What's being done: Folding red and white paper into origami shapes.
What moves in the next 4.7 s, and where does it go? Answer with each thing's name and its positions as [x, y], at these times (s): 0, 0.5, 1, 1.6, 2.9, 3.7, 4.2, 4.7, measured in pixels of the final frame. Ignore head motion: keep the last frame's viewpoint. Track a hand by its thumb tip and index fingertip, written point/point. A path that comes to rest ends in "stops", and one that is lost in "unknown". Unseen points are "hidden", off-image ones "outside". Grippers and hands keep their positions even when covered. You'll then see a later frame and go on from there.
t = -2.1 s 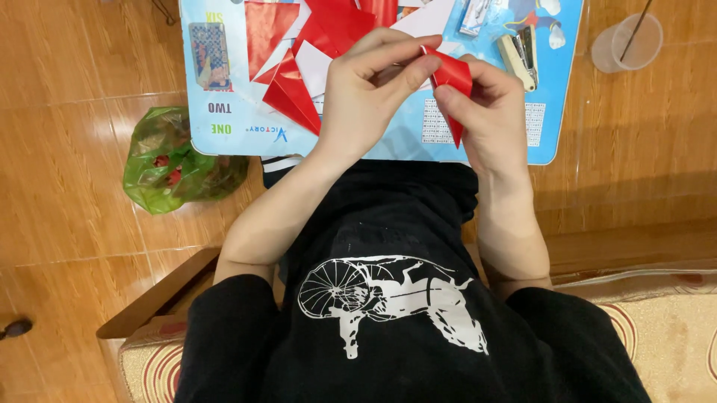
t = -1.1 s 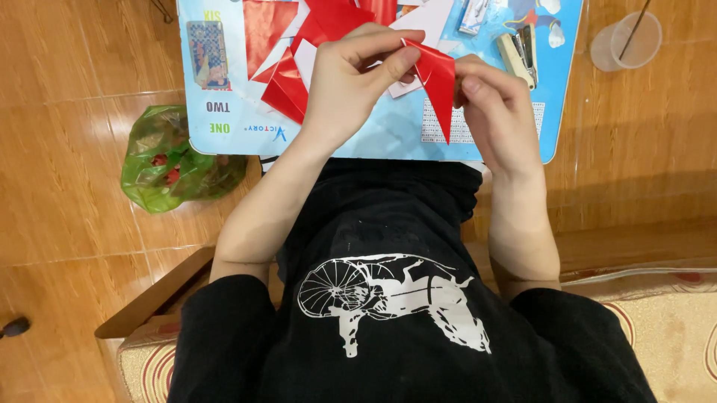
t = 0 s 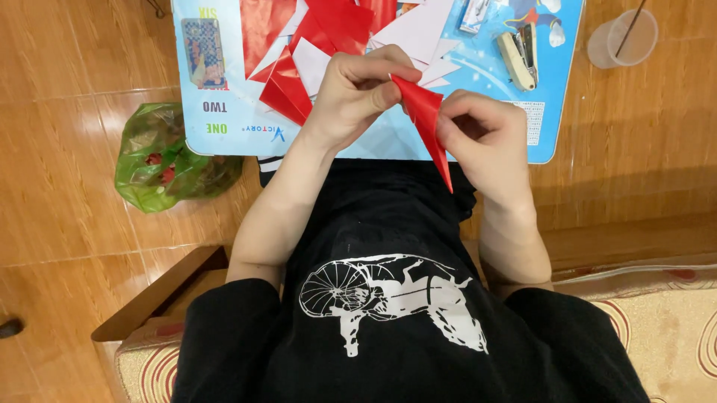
narrow red origami piece: [425, 118] [358, 117] [375, 108] [440, 83] [450, 113] [443, 78] [418, 61] [451, 54]
cream stapler: [519, 58] [519, 58] [525, 55] [469, 115] [465, 134] [444, 114] [464, 108] [459, 110]
left hand: [394, 93]/[413, 78] [334, 69]/[351, 54] [344, 67]/[364, 53] [421, 79]/[428, 54] [438, 152]/[439, 110] [419, 93]/[427, 74] [352, 73]/[384, 54] [401, 81]/[420, 60]
right hand: [439, 122]/[438, 123] [484, 86]/[480, 84] [516, 59]/[535, 46] [467, 129]/[468, 86] [450, 147]/[465, 111] [435, 127]/[454, 85] [453, 123]/[467, 87] [419, 101]/[429, 74]

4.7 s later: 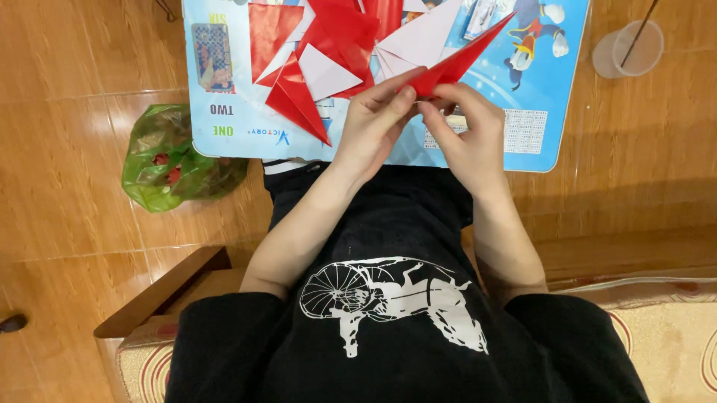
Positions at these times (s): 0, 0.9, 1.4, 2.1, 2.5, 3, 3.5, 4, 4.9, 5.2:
narrow red origami piece: [454, 65] [435, 71] [450, 69] [424, 64] [460, 63] [466, 73] [464, 80] [446, 80] [463, 80] [448, 59]
left hand: [405, 90]/[424, 70] [409, 87]/[419, 79] [423, 119]/[426, 65] [418, 110]/[414, 55] [429, 125]/[427, 65] [421, 109]/[424, 85] [427, 114]/[427, 87] [420, 104]/[416, 94] [416, 104]/[427, 90] [410, 94]/[419, 76]
right hand: [422, 109]/[432, 84] [419, 124]/[423, 108] [433, 118]/[437, 93] [448, 105]/[450, 81] [449, 98]/[449, 92] [448, 109]/[450, 80] [454, 98]/[451, 94] [448, 102]/[449, 85] [484, 76]/[479, 47] [432, 113]/[436, 86]

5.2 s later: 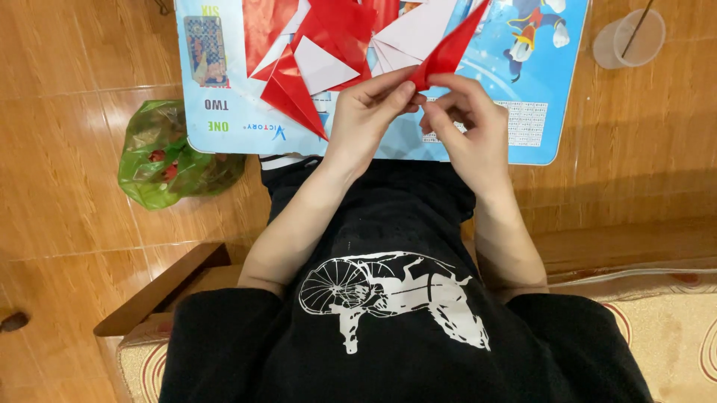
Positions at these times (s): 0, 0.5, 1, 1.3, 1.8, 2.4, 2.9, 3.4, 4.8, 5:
narrow red origami piece: [447, 54] [460, 64] [418, 79] [421, 82] [414, 98] [426, 95] [322, 46] [227, 0] outside outside
pile of red and white papers: [329, 49] [329, 49] [329, 49] [329, 49] [329, 49] [329, 49] [329, 49] [329, 49] [332, 42] [351, 22]
left hand: [408, 90]/[417, 70] [415, 107]/[426, 81] [414, 106]/[398, 93] [418, 112]/[399, 101] [423, 114]/[409, 102] [431, 106]/[433, 90] [316, 17]/[316, 21] outside [383, 119]/[377, 91] [392, 109]/[378, 67]
right hand: [431, 109]/[434, 81] [428, 102]/[435, 98] [394, 148]/[399, 112] [383, 151]/[396, 109] [422, 92]/[417, 93] [441, 61]/[436, 78] [490, 40]/[460, 59] [440, 72]/[425, 76] [429, 50]/[428, 22] [444, 34]/[443, 22]

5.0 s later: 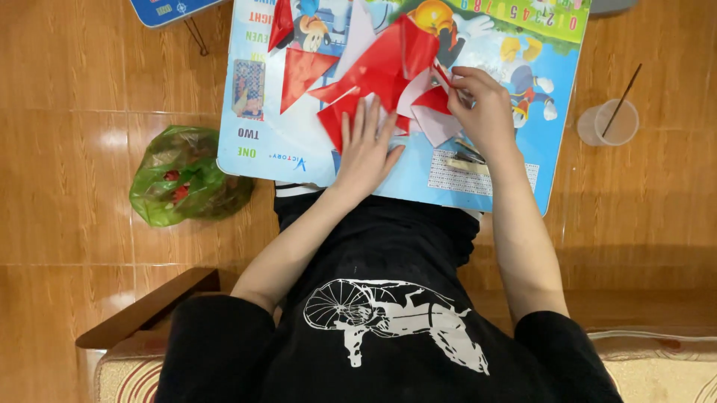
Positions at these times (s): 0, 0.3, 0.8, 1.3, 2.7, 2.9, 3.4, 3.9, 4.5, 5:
cream stapler: [467, 159] [467, 159] [467, 159] [467, 159] [467, 159] [467, 159] [465, 157] [530, 111] [539, 101] [539, 101]
red paper triangle with white back: [435, 90] [443, 90] [498, 52] [524, 43] [540, 89] [479, 103] [431, 96] [411, 81] [430, 96] [440, 105]
pile of red and white papers: [375, 73] [396, 61] [409, 51] [422, 46] [450, 28] [446, 36] stops
left hand: [402, 148]/[392, 112] [408, 139]/[404, 105] [429, 120]/[422, 84] [466, 118]/[443, 69] [453, 98]/[445, 64] [457, 89]/[463, 80] [416, 82]/[423, 88] [386, 76]/[391, 76] [408, 93]/[415, 86] [396, 89]/[414, 95]
right hand: [451, 90]/[451, 81] [457, 80]/[461, 77] [516, 41]/[513, 43] [565, 31]/[557, 42] [577, 89]/[568, 94] [522, 94]/[519, 99] [486, 106]/[483, 106] [513, 118]/[539, 90] [444, 114]/[450, 95] [462, 120]/[469, 104]

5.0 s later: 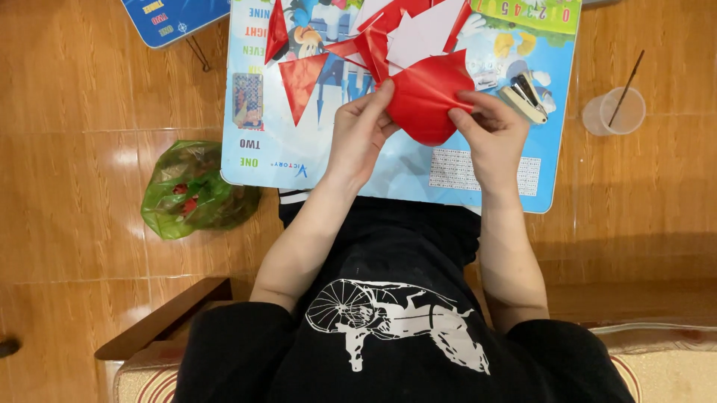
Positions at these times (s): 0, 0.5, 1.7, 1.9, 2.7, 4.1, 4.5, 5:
red paper triangle with white back: [429, 98] [413, 125] [449, 136] [449, 137] [449, 143] [445, 138] stops
left hand: [383, 86]/[403, 91] [397, 90]/[380, 103] [436, 125]/[439, 116] [435, 128]/[439, 118] [438, 133]/[442, 123] [451, 126]/[447, 120] stops
right hand: [454, 113]/[461, 96] [445, 126]/[448, 111] [473, 95]/[470, 91] [481, 91]/[475, 88] [485, 90]/[484, 87] [471, 98]/[473, 95] [471, 97]/[474, 94] [467, 102]/[471, 100]

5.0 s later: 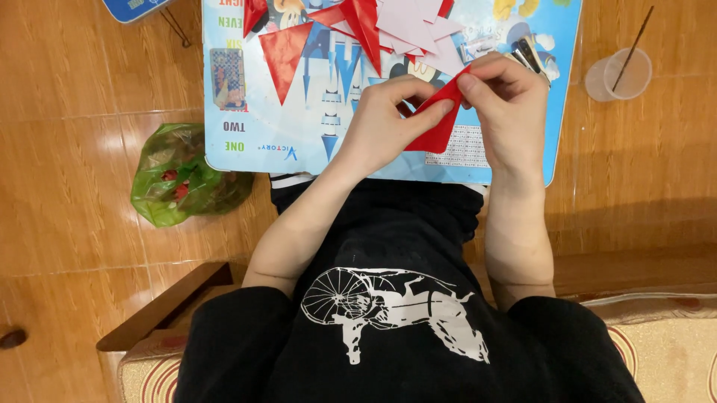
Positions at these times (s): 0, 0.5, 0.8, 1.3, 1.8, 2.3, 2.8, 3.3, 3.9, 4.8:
red paper triangle with white back: [438, 121] [435, 122] [433, 121] [425, 112] [409, 104] [410, 92] [416, 136] [412, 139] [414, 151] [414, 134]
left hand: [445, 107]/[439, 101] [451, 113]/[442, 103] [449, 109]/[438, 97] [441, 91]/[431, 90] [417, 51]/[416, 64] [400, 38]/[409, 39] [414, 166]/[417, 144] [399, 186]/[401, 140] [400, 180]/[402, 150] [399, 141]/[397, 131]
right hand: [464, 81]/[468, 78] [459, 87]/[464, 84] [457, 89]/[459, 83] [446, 105]/[449, 99] [439, 110]/[441, 111] [445, 118]/[449, 119] [425, 176]/[427, 168] [411, 180]/[413, 157] [415, 185]/[416, 175] [428, 131]/[434, 129]

